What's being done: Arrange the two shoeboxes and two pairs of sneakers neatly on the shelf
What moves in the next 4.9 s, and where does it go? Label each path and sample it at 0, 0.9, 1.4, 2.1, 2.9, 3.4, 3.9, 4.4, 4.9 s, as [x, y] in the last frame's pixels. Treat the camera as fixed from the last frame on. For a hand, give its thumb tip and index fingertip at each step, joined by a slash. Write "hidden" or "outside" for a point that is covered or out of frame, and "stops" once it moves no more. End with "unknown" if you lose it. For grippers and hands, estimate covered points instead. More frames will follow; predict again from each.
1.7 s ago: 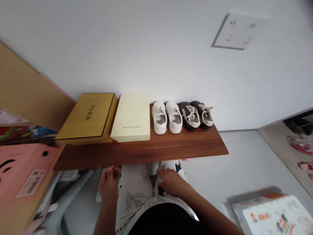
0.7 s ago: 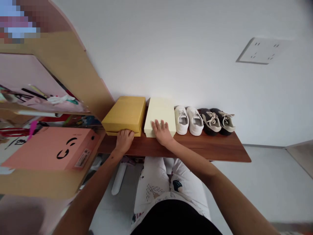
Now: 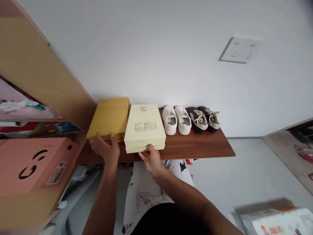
cream shoebox: [145, 128] [147, 119] stops
white sneaker: [170, 120] [170, 120] [169, 117] hidden [170, 119] [172, 118] [176, 117] [175, 120] [175, 120]
white sneaker: [183, 120] [183, 120] [186, 118] [188, 121] [188, 121] [188, 121] [191, 122] stops
left hand: [112, 136]/[100, 133] [109, 133]/[92, 128] [177, 126]/[176, 124] unknown
right hand: [147, 147]/[150, 146] [159, 143]/[159, 142] [188, 127]/[193, 124] [201, 136]/[206, 134] [224, 124]/[224, 126] [207, 135]/[215, 132] [185, 136]/[198, 131] [191, 147]/[200, 140] [161, 182]/[157, 182]

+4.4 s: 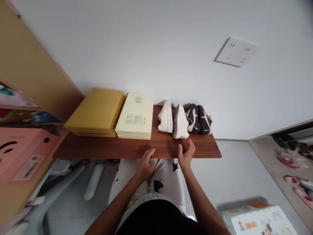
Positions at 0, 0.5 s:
left hand: [153, 158]/[154, 149] [113, 160]/[115, 154]
right hand: [180, 147]/[189, 141] [146, 181]/[141, 181]

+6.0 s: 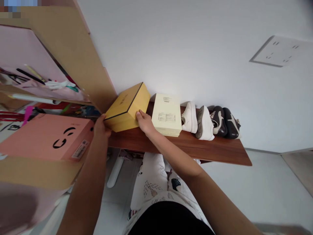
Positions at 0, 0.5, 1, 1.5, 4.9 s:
left hand: [107, 115]/[107, 115] [106, 114]/[103, 112] [108, 115]/[106, 112] [110, 116]/[108, 114] [158, 121]/[162, 122]

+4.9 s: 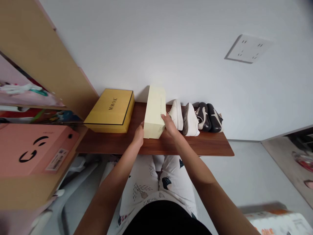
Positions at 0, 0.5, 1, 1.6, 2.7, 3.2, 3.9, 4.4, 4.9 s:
cream shoebox: [155, 112] [160, 112] [151, 112] [148, 114] [146, 113] stops
white sneaker: [177, 115] [177, 115] [177, 115] [177, 115] [177, 115] [178, 115] [177, 113] [173, 113] [170, 114]
white sneaker: [190, 121] [190, 121] [190, 121] [190, 121] [190, 121] [191, 120] [190, 117] [187, 115] [182, 115]
left hand: [143, 122]/[147, 122] [146, 125]/[148, 125] [138, 122]/[137, 119] [136, 121]/[134, 119] [134, 129]/[134, 128] [179, 131]/[168, 123] [181, 127]/[176, 119] [176, 128]/[175, 119] [173, 128]/[174, 120]
right hand: [162, 115]/[160, 109] [175, 117]/[173, 111] [167, 119]/[162, 118] [160, 123]/[156, 122] [165, 124]/[164, 121] [193, 134]/[196, 131] [190, 130]/[191, 124] [185, 127]/[186, 122] [181, 127]/[181, 122]

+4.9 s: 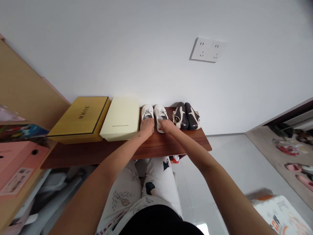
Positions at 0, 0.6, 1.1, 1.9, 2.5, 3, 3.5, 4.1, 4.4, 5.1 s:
left hand: [152, 131]/[152, 123] [151, 131]/[152, 124] [153, 131]/[152, 125] [184, 130]/[179, 121] [183, 131]/[183, 125] [180, 129]/[181, 123] [179, 128]/[181, 121] [141, 173]/[140, 181] [148, 175]/[149, 178] [112, 130]/[114, 135]
right hand: [160, 129]/[160, 124] [159, 129]/[158, 125] [158, 129]/[159, 124] [191, 126]/[194, 125] [189, 128]/[190, 124] [186, 128]/[186, 123] [186, 126]/[186, 121] [163, 184]/[159, 184] [157, 174]/[155, 172] [131, 134]/[135, 129]

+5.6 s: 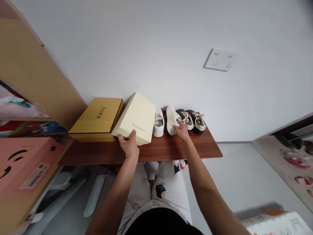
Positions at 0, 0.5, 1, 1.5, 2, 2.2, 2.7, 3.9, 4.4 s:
left hand: [134, 131]/[128, 136] [140, 137]/[136, 136] [141, 142]/[141, 140] [143, 142]/[144, 143] [140, 150]/[136, 141] [140, 149]/[136, 142] [139, 151]/[139, 146] [79, 125]/[88, 127] [101, 142]/[100, 141]
right hand: [174, 125]/[175, 122] [156, 133]/[157, 126] [168, 144]/[170, 140] [190, 130]/[194, 125] [208, 125]/[208, 124] [206, 125]/[210, 124] [191, 123]/[192, 124] [143, 167]/[141, 163] [146, 180]/[144, 179]

